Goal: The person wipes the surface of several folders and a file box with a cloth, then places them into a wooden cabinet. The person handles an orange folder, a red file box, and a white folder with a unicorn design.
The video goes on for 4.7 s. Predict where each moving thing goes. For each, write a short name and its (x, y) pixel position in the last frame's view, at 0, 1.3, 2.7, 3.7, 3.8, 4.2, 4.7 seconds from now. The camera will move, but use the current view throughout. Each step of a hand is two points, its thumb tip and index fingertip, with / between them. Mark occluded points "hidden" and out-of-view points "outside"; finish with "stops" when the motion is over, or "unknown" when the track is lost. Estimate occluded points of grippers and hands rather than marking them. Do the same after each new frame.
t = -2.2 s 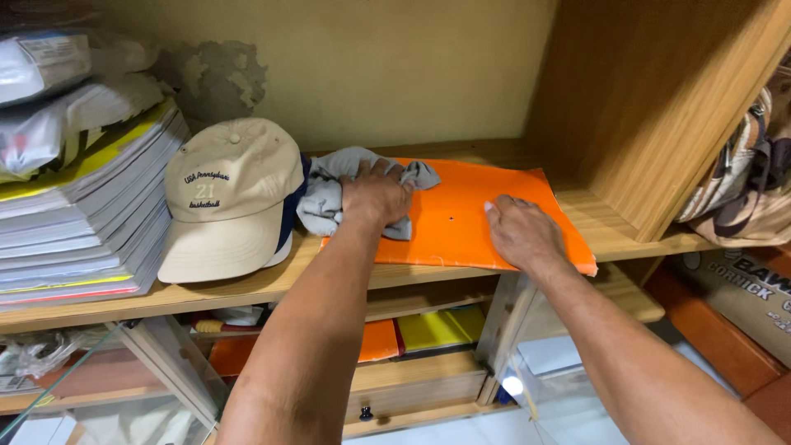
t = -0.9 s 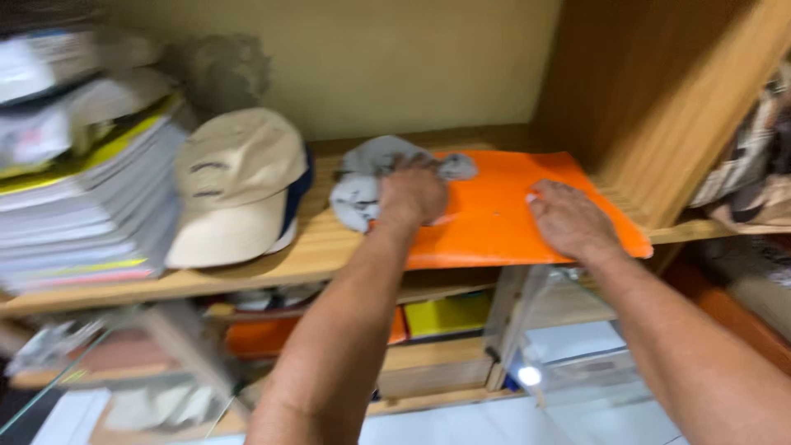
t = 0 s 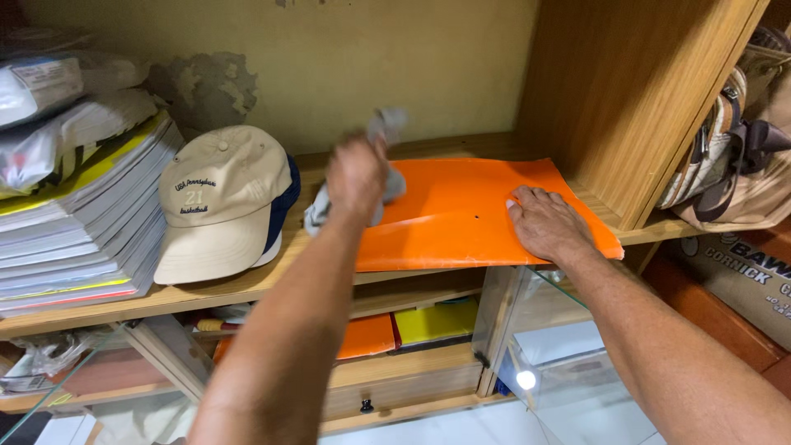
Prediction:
gray cloth: (358, 179) (432, 218) (479, 161) (566, 224) (578, 237) (768, 13) (647, 213)
left hand: (383, 133)/(370, 142) (371, 181)/(373, 178) (419, 214)/(391, 191) stops
right hand: (513, 202)/(520, 193) (414, 235)/(419, 195) (466, 176)/(486, 153) (607, 257)/(589, 213) (629, 268)/(603, 223) outside (656, 221)/(653, 179)

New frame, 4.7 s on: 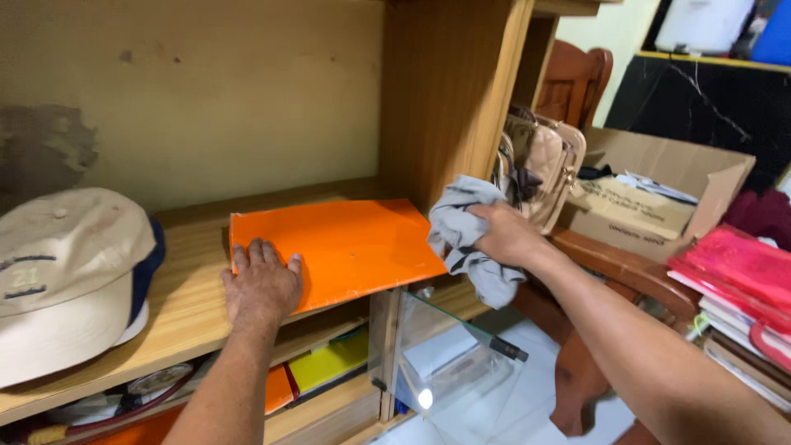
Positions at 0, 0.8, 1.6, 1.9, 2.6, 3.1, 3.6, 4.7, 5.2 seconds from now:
orange folder: (344, 250) (344, 250) (344, 250) (344, 250) (354, 252) (358, 244) (331, 270) (335, 280) (336, 287)
gray cloth: (472, 235) (576, 262) (750, 385) (776, 397) (694, 374) hidden hidden hidden hidden
left hand: (297, 257)/(267, 240) (596, 275)/(555, 253) (760, 443)/(750, 398) (761, 434)/(745, 397) (258, 316)/(227, 308) (263, 317)/(242, 313) (210, 348)/(175, 357) (202, 339)/(206, 340) (140, 351)/(165, 349)
right hand: (478, 240)/(472, 210) (610, 313)/(602, 265) (789, 444)/(790, 420) outside (459, 275)/(469, 267) (459, 250)/(458, 247) (450, 289)/(449, 294) (440, 276)/(432, 273) (463, 272)/(447, 266)

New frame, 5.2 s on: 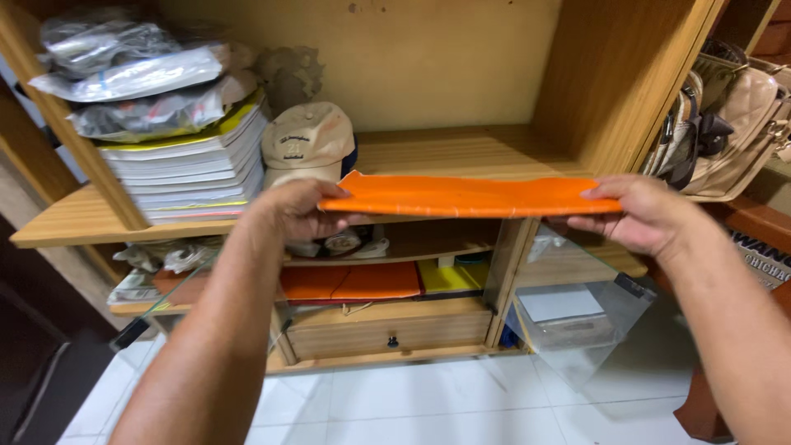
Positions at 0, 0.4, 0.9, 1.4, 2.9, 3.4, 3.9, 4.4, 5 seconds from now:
orange folder: (470, 195) (449, 227) (410, 318) (387, 314) (371, 276) (366, 274) (360, 272) (349, 273) (348, 270)
left hand: (345, 191)/(356, 198) (277, 231)/(294, 234) (293, 331)/(297, 333) (309, 340)/(313, 332) (296, 283)/(293, 287) (307, 273)/(302, 273) (332, 278)/(337, 279) (312, 281)/(321, 289) (314, 282)/(321, 294)
right hand: (593, 193)/(578, 189) (595, 217)/(574, 219) (514, 310)/(501, 300) (462, 325)/(460, 301) (433, 275)/(435, 263) (424, 265)/(431, 250) (424, 265)/(427, 255) (416, 268)/(414, 255) (414, 276)/(417, 265)

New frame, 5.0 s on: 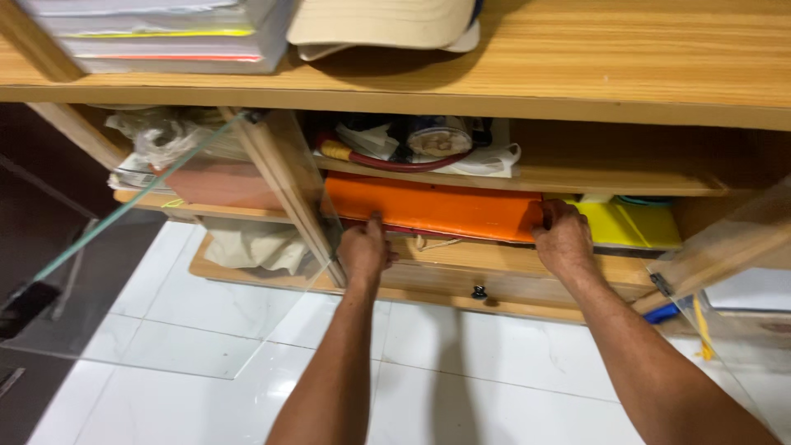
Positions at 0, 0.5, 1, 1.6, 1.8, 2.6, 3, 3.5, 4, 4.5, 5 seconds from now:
orange folder: (433, 208) (439, 211) (439, 213) (435, 212) (439, 211) outside stops
left hand: (372, 215)/(382, 234) (439, 217)/(420, 191) (440, 225)/(417, 201) (441, 220)/(417, 193) (443, 217)/(416, 194) outside unknown
right hand: (533, 226)/(540, 209) (539, 247)/(525, 222) (547, 269)/(531, 225) (526, 229)/(526, 205) (530, 234)/(537, 202) outside unknown

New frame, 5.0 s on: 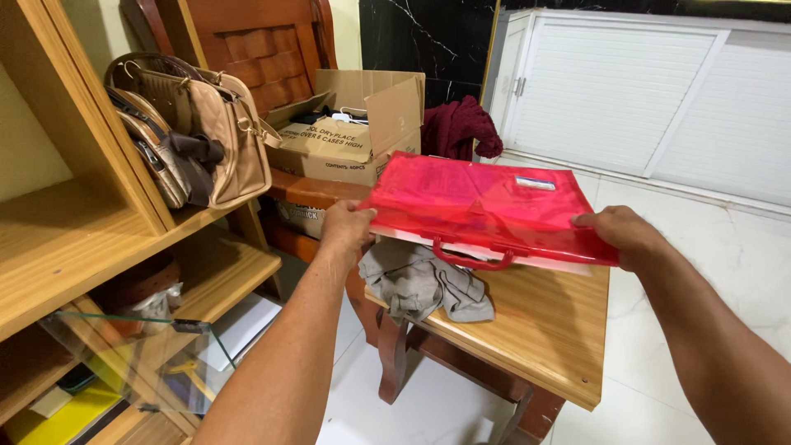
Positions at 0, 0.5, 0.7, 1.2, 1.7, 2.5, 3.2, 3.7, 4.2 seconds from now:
gray cloth: (423, 284) (423, 284) (423, 284) (423, 284) (423, 284) (423, 284) (423, 284) (396, 275) (408, 285)
red plastic file box: (484, 208) (479, 204) (480, 206) (452, 163) (136, 288) outside outside stops
left hand: (376, 209)/(366, 204) (373, 193)/(376, 197) (376, 198)/(376, 192) (273, 166)/(292, 170) outside outside (224, 294)/(204, 263) (386, 303)/(375, 266) (387, 289)/(375, 258)
right hand: (579, 217)/(585, 232) (576, 207)/(564, 214) (568, 209)/(558, 202) (581, 176)/(578, 135) (254, 267)/(255, 217) (62, 275)/(80, 264) (253, 298)/(253, 285) (400, 337)/(406, 285) (405, 334)/(406, 278)

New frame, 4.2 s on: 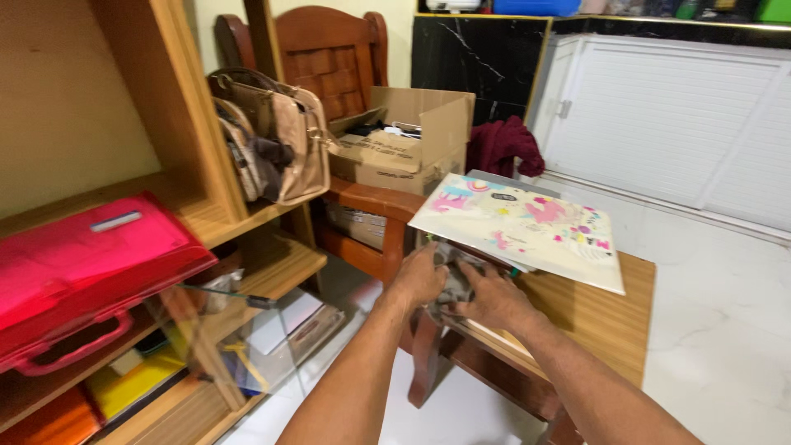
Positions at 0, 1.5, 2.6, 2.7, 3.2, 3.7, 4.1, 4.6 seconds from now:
gray cloth: (455, 274) (11, 310) outside outside (144, 206) (200, 194) (216, 238) (41, 275)
left hand: (443, 267)/(432, 241) outside outside outside outside outside outside outside
right hand: (456, 308)/(459, 261) outside outside outside (106, 214)/(116, 205) (150, 190)/(160, 179) (173, 247)/(162, 231) outside

